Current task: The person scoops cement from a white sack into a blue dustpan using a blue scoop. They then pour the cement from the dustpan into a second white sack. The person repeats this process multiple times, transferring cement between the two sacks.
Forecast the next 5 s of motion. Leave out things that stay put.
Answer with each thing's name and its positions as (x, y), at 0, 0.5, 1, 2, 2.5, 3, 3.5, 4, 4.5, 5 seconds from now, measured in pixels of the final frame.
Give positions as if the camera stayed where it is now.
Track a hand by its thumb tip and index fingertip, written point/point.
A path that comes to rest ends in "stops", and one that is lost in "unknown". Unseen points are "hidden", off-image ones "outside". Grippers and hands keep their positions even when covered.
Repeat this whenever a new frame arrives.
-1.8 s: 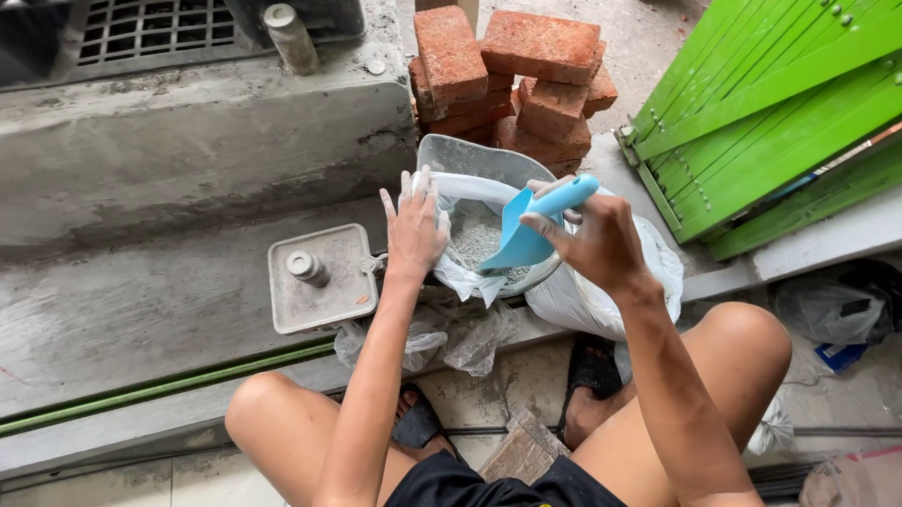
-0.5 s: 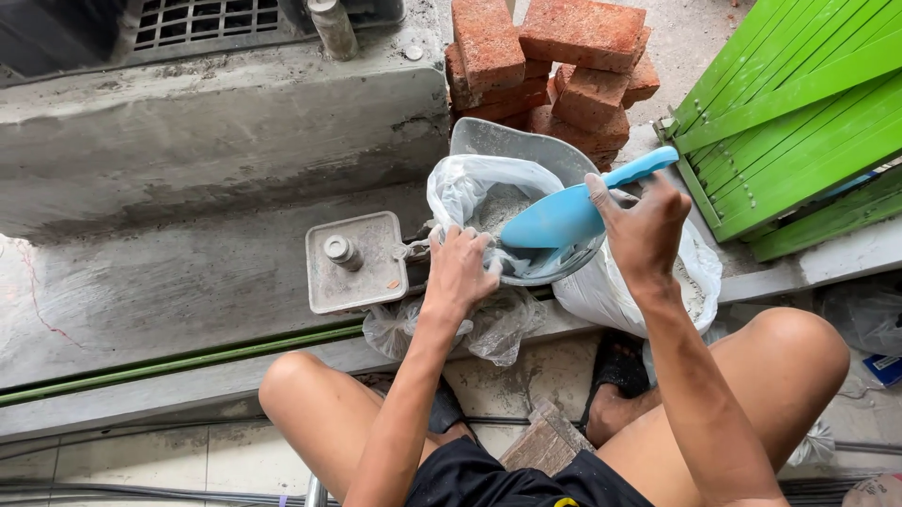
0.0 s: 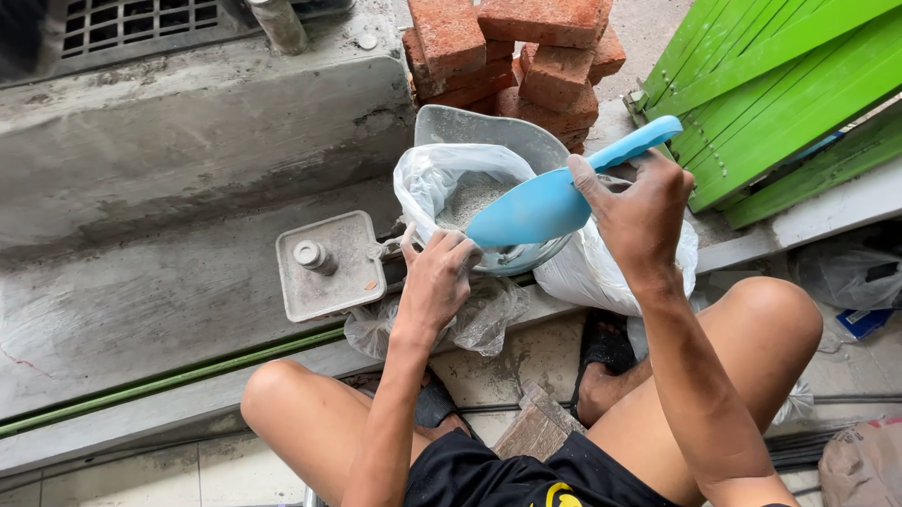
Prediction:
blue plastic scoop: (550, 204) (520, 219) (532, 193) (524, 215) (535, 193) (522, 192) (526, 187) (527, 197) (521, 205) (516, 196)
small white plastic bag of cement: (462, 197) (458, 198) (455, 196) (464, 204) (471, 199) (469, 201) (476, 206) (481, 210) (479, 211) (484, 186)
left hand: (465, 261)/(474, 265) (469, 263)/(471, 271) (469, 233)/(454, 226) (458, 238)/(413, 209) (434, 220)/(423, 219) (448, 197)/(418, 193) (430, 212)/(417, 211) (430, 203)/(425, 206) (432, 198)/(421, 195) (476, 206)/(443, 187)
right hand: (570, 157)/(604, 165) (531, 182)/(561, 184) (540, 160)/(574, 156) (509, 197)/(535, 192) (520, 176)/(548, 176) (521, 198)/(525, 187) (525, 195)/(533, 189) (516, 187)/(544, 165) (520, 194)/(540, 180) (524, 180)/(535, 186)

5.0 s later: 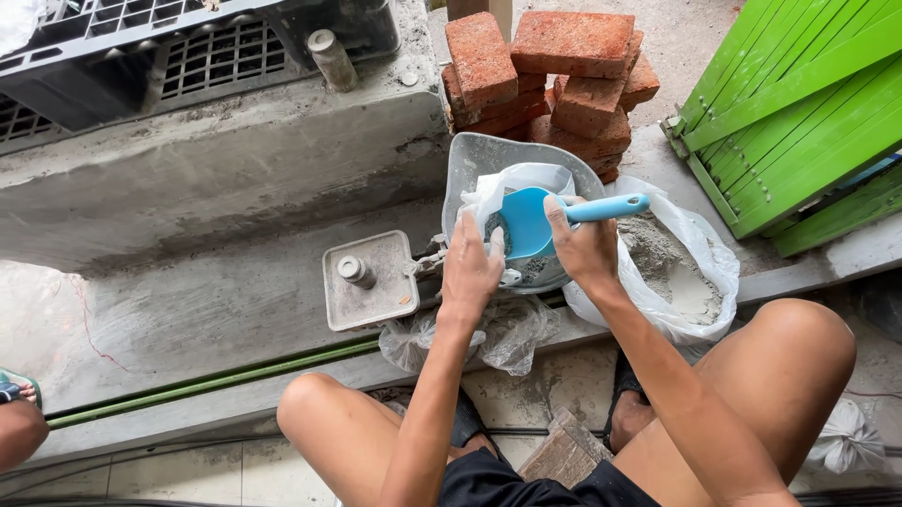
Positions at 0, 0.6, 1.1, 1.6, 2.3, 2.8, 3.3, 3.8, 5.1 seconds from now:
blue plastic scoop: (538, 218) (562, 201) (574, 195) (562, 205) (505, 232) (491, 241) (577, 191) (568, 178) (551, 191)
small white plastic bag of cement: (507, 208) (503, 219) (505, 230) (504, 230) (503, 230) (505, 204) (511, 234) (526, 244) (509, 244)
left hand: (498, 227)/(469, 209) (486, 226)/(464, 213) (452, 211)/(445, 218) (464, 215)/(446, 181) (454, 198)/(450, 196) (452, 194)/(454, 181) (451, 213)/(441, 209) (503, 249)/(483, 243) (463, 212)/(448, 237)
right hand: (545, 203)/(557, 209) (600, 170)/(615, 195) (622, 160)/(623, 167) (605, 172)/(612, 161) (541, 245)/(535, 189) (514, 262)/(493, 222) (581, 223)/(574, 173) (565, 192)/(576, 149) (578, 268)/(575, 268)

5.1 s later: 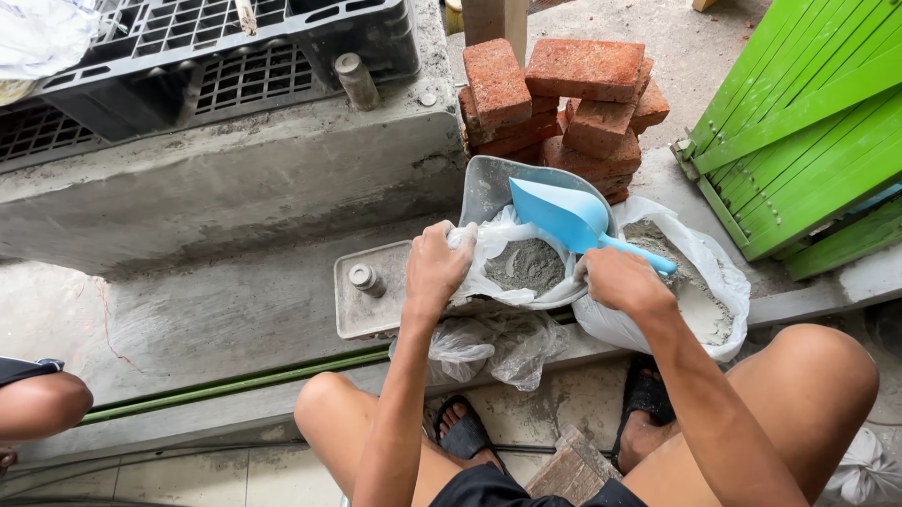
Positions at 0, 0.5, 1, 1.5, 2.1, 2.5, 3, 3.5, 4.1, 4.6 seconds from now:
small white plastic bag of cement: (519, 261) (505, 261) (522, 259) (533, 254) (545, 254) (540, 260) (525, 257) (530, 251) (522, 242) (523, 248)
left hand: (475, 228)/(460, 252) (477, 227)/(458, 241) (521, 258)/(514, 223) (517, 248)/(522, 255) (511, 239)/(534, 231) (537, 221)/(534, 223) (471, 211)/(464, 220) (478, 209)/(439, 222) (464, 209)/(439, 193) (485, 215)/(469, 158)
right hand: (586, 286)/(583, 286) (526, 276)/(534, 278) (535, 255)/(529, 264) (614, 248)/(629, 244) (621, 228)/(617, 219) (549, 271)/(551, 210) (622, 201)/(612, 231) (631, 200)/(642, 217) (599, 204)/(624, 172) (555, 239)/(565, 237)

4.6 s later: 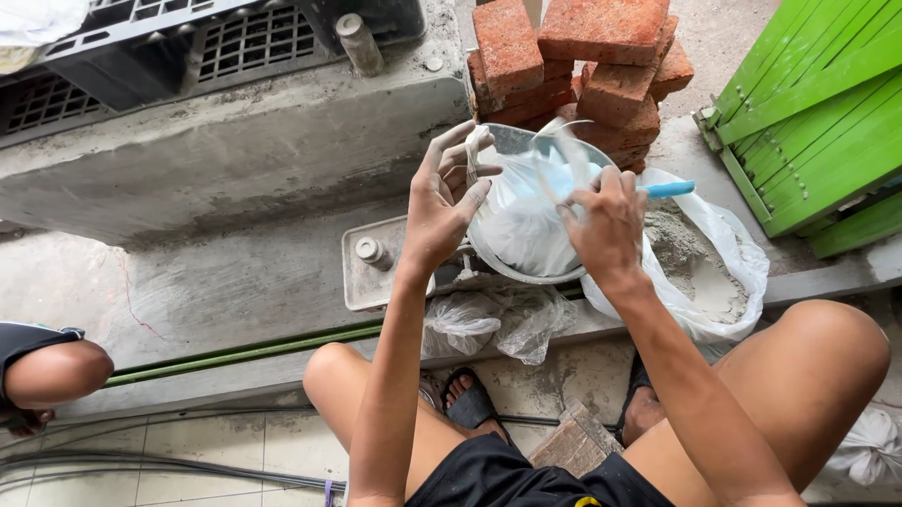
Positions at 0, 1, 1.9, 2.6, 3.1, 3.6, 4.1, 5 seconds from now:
small white plastic bag of cement: (528, 218) (528, 214) (537, 221) (547, 239) (545, 241) (549, 244) (552, 240) (537, 227)
left hand: (488, 182)/(471, 121) (440, 161)/(437, 150) (441, 155)/(439, 177) (547, 184)/(558, 188) (557, 188)/(552, 184) (562, 202)/(542, 208) (556, 199)/(533, 211) (441, 175)/(447, 185)
right hand: (563, 210)/(573, 208) (609, 209)/(611, 205) (667, 136)/(668, 146) (583, 172)/(588, 171) (550, 200)/(556, 184) (569, 181)/(570, 189) (558, 195)/(572, 182) (642, 176)/(649, 166)

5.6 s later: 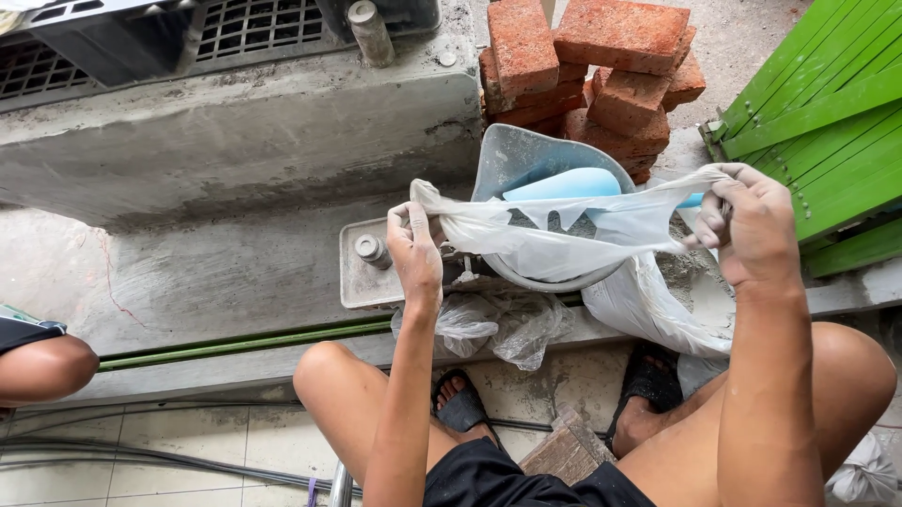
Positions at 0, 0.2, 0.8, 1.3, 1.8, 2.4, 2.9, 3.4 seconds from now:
small white plastic bag of cement: (557, 237) (556, 243) (534, 247) (540, 252) (547, 259) (547, 250) (549, 242) (550, 252)
left hand: (413, 204)/(424, 207) (403, 213)/(417, 215) (483, 234)/(444, 221) (514, 259)/(509, 247) (534, 305)/(497, 232) (529, 273)/(528, 259) (529, 277)/(495, 219) (511, 318)/(487, 239)
right hand: (711, 179)/(705, 177) (698, 215)/(686, 191) (581, 246)/(567, 250) (581, 270)/(578, 247) (643, 234)/(648, 210) (565, 272)/(561, 259) (598, 245)/(603, 199) (616, 291)/(633, 183)

